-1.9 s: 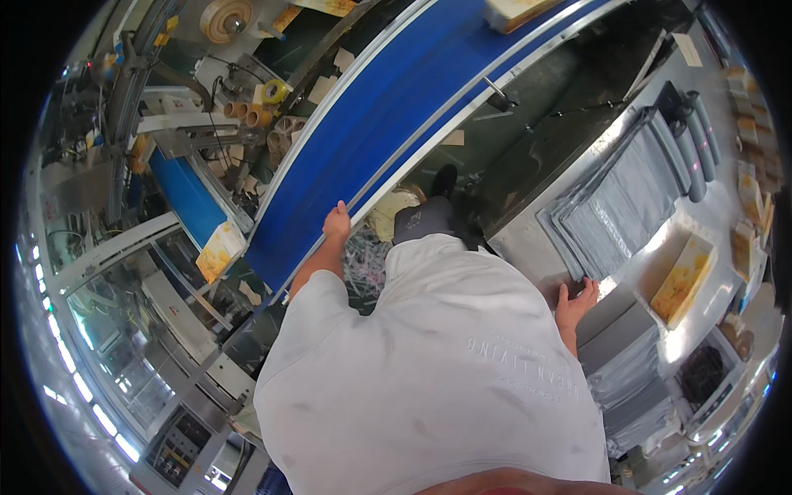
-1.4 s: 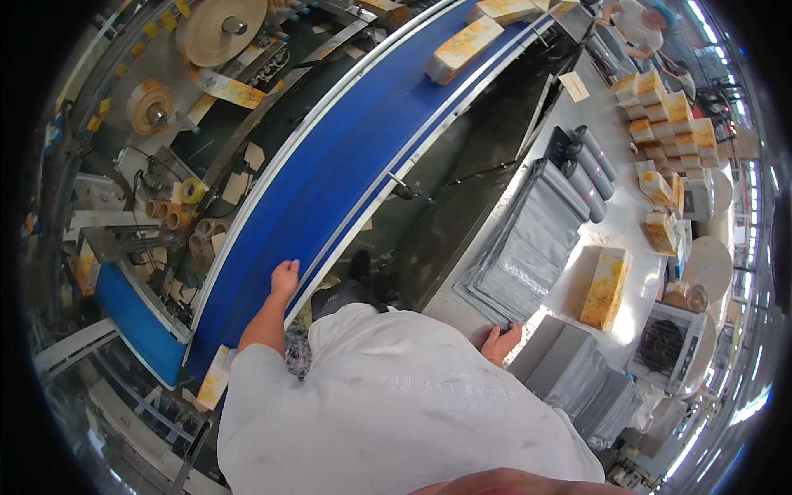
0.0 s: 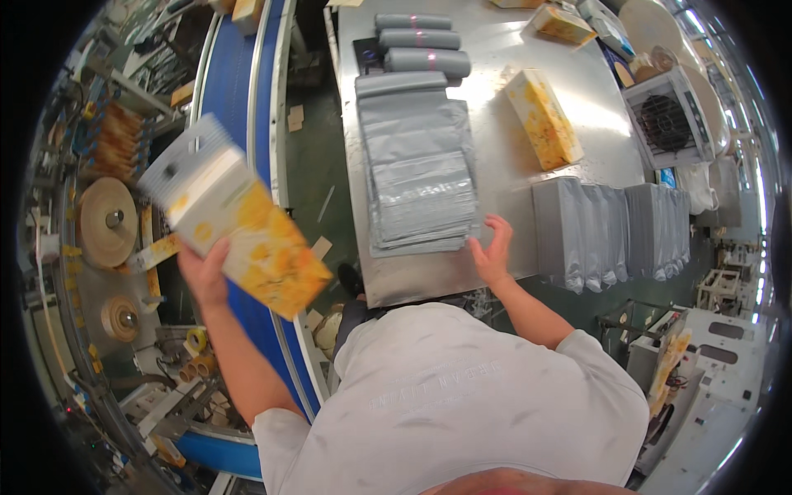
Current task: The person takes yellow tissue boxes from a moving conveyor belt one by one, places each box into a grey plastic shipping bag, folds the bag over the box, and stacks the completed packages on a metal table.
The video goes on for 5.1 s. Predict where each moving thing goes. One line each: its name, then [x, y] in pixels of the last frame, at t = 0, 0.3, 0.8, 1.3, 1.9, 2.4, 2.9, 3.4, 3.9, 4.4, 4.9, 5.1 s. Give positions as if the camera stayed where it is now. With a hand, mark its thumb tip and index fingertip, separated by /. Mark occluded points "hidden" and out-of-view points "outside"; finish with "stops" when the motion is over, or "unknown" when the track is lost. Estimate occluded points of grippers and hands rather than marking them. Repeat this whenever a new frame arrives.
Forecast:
yellow tissue box: [247, 229] [556, 247] [569, 252] [544, 256] hidden hidden hidden hidden hidden hidden hidden hidden
grey plastic shipping bag: [415, 161] [415, 161] [413, 116] [382, 126] [421, 197] [423, 180] [429, 187] [427, 178] [426, 162] [483, 178] [634, 214] [634, 230]
left hand: [223, 241]/[204, 215] [399, 202]/[374, 181] [415, 190]/[409, 172] [384, 202]/[370, 181] [398, 277]/[396, 272] [394, 277]/[387, 279] [394, 294]/[394, 291] [386, 273]/[393, 265] [370, 205]/[362, 211] [444, 252]/[447, 231] [383, 269]/[383, 258] [322, 274]/[315, 263]
right hand: [471, 240]/[488, 221] [432, 229]/[449, 192] [449, 180]/[439, 152] [449, 172]/[446, 170] [459, 283]/[459, 281] [412, 273]/[412, 264] [501, 334]/[502, 331] [471, 264]/[463, 263] [456, 205]/[460, 206] [500, 217]/[508, 202] [634, 261]/[647, 248] [598, 233]/[609, 218]

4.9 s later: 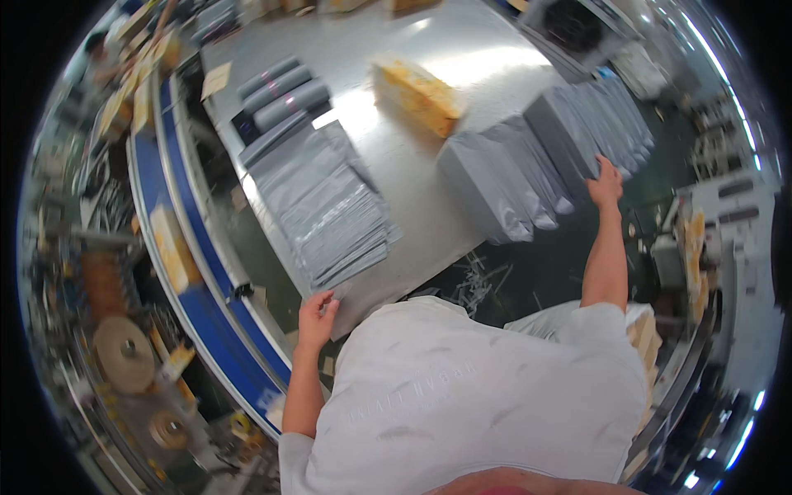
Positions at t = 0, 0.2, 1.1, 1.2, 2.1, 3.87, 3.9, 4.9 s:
yellow tissue box: [275, 411] [275, 411] [281, 262] [347, 247] [358, 255] hidden hidden hidden
grey plastic shipping bag: [566, 134] [570, 150] stops
grey plastic shipping bag: [319, 204] [319, 204] [319, 204] [319, 204] [293, 171] [324, 209] [324, 209] [322, 192]
left hand: [334, 302]/[331, 292] [290, 325]/[280, 319] [305, 289]/[274, 267] [356, 282]/[331, 261] [315, 214]/[296, 219] [340, 310]/[337, 302] [337, 310]/[334, 300] [324, 245]/[307, 240]
right hand: [592, 181]/[600, 161] [528, 174]/[531, 153] [350, 258]/[349, 220] [358, 243]/[369, 203] [360, 220]/[334, 207] [485, 306]/[480, 300] [503, 308]/[495, 302] [354, 221]/[365, 207]

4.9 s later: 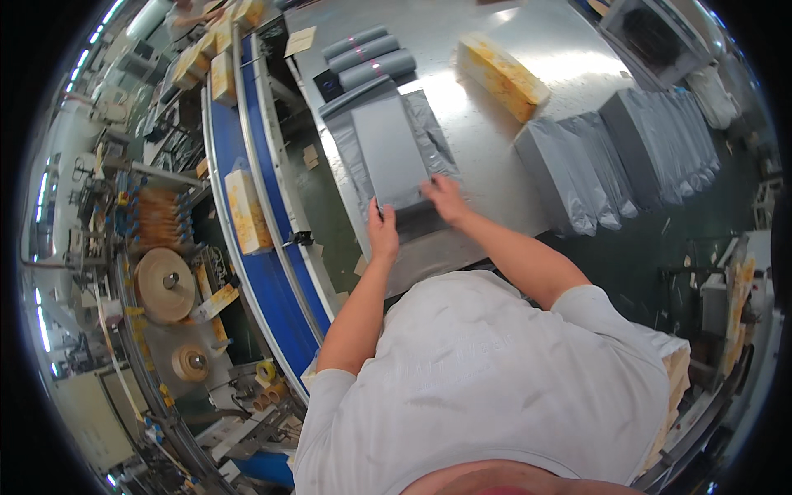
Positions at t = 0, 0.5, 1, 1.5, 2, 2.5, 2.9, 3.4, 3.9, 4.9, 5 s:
yellow tissue box: hidden [300, 333] [300, 333] [232, 242] [396, 206] [418, 202] [432, 198] [418, 199] [416, 267] hidden hidden
grey plastic shipping bag: [392, 155] [614, 135] [615, 153] stops
grey plastic shipping bag: hidden [391, 160] [391, 160] [391, 160] [391, 160] [375, 127] [370, 125] [372, 118] [405, 190] [401, 168] [400, 169]
left hand: [387, 206]/[372, 200] [424, 259]/[423, 243] [314, 299]/[297, 292] [274, 257]/[247, 253] [407, 256]/[386, 233] [389, 178]/[356, 164] [399, 169]/[373, 164] [378, 167]/[371, 163] [395, 265]/[396, 263] stops
right hand: [420, 187]/[432, 175] [636, 197]/[651, 165] [464, 247]/[451, 233] [444, 246]/[436, 232] [425, 199]/[437, 159] [431, 160]/[414, 146] [430, 166]/[405, 154] [428, 158]/[428, 158] [459, 254]/[457, 255] [459, 279]/[461, 276] [533, 297]/[533, 294]

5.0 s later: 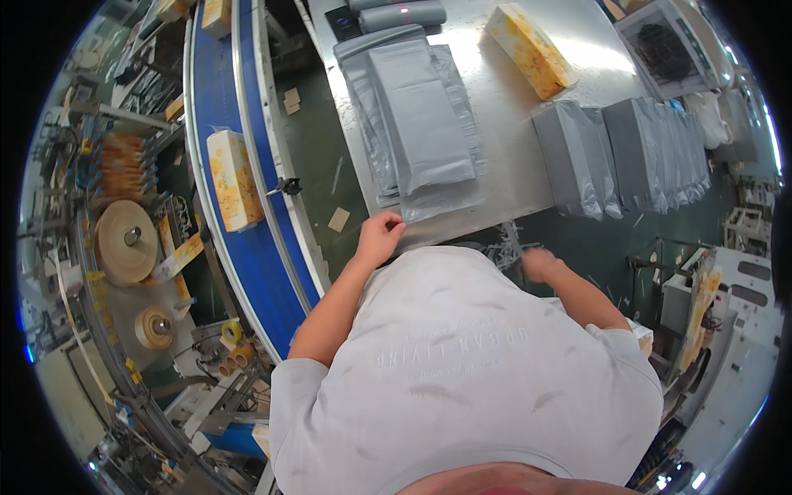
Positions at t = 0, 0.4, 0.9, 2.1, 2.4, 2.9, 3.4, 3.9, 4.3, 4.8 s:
yellow tissue box: hidden hidden [245, 469] [245, 469] [273, 314] [235, 199] [575, 133] [584, 101] [558, 114] hidden
grey plastic shipping bag: [421, 120] [421, 115] [408, 103] [616, 158] stops
grey plastic shipping bag: hidden hidden hidden [410, 109] [410, 109] [410, 109] [399, 76] [385, 74] [394, 68] [425, 126]
left hand: [399, 225]/[398, 221] [397, 205]/[400, 198] [378, 151]/[371, 158] [296, 256]/[277, 248] [302, 320]/[266, 316] [304, 181]/[267, 157] [399, 121]/[367, 109] [403, 119]/[379, 115] [394, 115]/[387, 117] [407, 203]/[401, 201]
right hand: [527, 270]/[526, 267] [475, 186]/[463, 184] [453, 137]/[457, 136] [517, 188]/[517, 170] [453, 232]/[447, 220] [424, 186]/[420, 149] [455, 132]/[448, 112] [457, 133]/[437, 112] [450, 115]/[451, 117] [480, 197]/[480, 200]

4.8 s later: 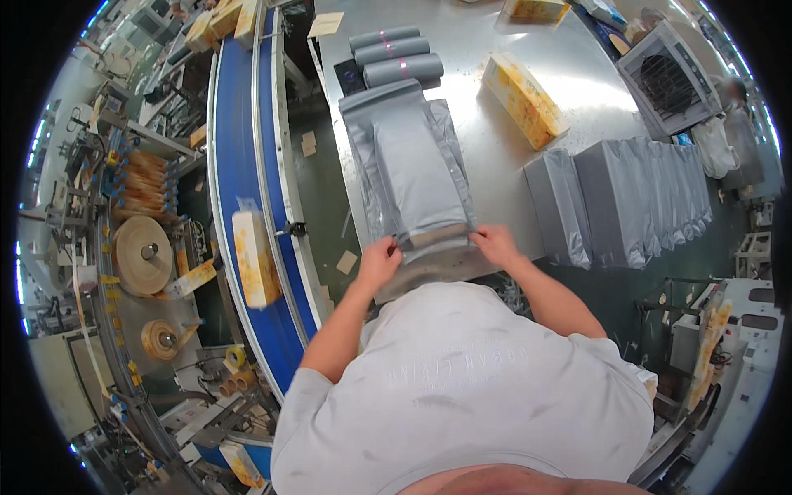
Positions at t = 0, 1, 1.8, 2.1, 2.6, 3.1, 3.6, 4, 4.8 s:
yellow tissue box: hidden hidden hidden hidden hidden hidden [315, 401] [296, 378] [424, 222]
grey plastic shipping bag: [418, 179] [415, 183] [412, 181] [410, 166] [457, 171] [572, 188] [582, 190] stops
left hand: [400, 253]/[395, 250] [406, 278]/[404, 277] [381, 267]/[383, 262] [375, 208]/[375, 221] [441, 256]/[437, 222] [396, 279]/[394, 266] [288, 374]/[265, 380] [304, 379]/[275, 373] [391, 194]/[361, 178]
right hand: [471, 248]/[471, 250] [443, 280]/[445, 277] [467, 253]/[465, 254] [450, 201]/[450, 209] [494, 205]/[499, 191] [578, 229]/[590, 210] [462, 276]/[457, 268] [444, 282]/[441, 274] [450, 190]/[447, 179]

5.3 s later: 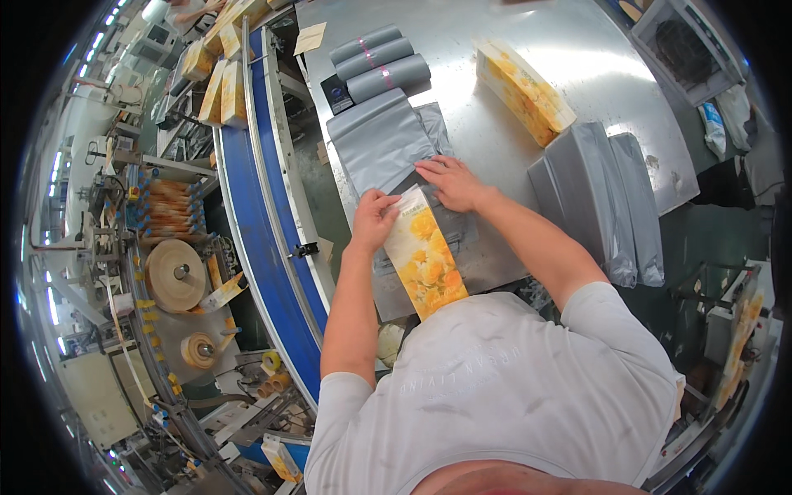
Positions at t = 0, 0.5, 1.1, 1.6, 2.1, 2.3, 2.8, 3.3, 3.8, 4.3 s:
yellow tissue box: [422, 255] [425, 247] [428, 283] hidden hidden hidden hidden hidden hidden hidden
grey plastic shipping bag: [381, 146] [374, 155] [409, 203] [398, 186] [398, 194] [400, 199] [392, 191] [396, 169] [522, 220] [545, 223]
left hand: [397, 212]/[394, 198] [383, 218]/[376, 209] [402, 277]/[400, 272] [395, 274]/[396, 279] [398, 285]/[399, 286] [387, 291]/[387, 282] [383, 272]/[382, 266] [391, 219]/[376, 210] [427, 294]/[428, 279] [425, 292]/[427, 280]
right hand: [438, 188]/[421, 172] [447, 187]/[444, 178] [465, 277]/[471, 275] [416, 267]/[413, 255] [456, 301]/[460, 297] [546, 331]/[547, 326] [456, 251]/[454, 247] [422, 203]/[437, 189] [532, 270]/[551, 250] [483, 226]/[514, 199]

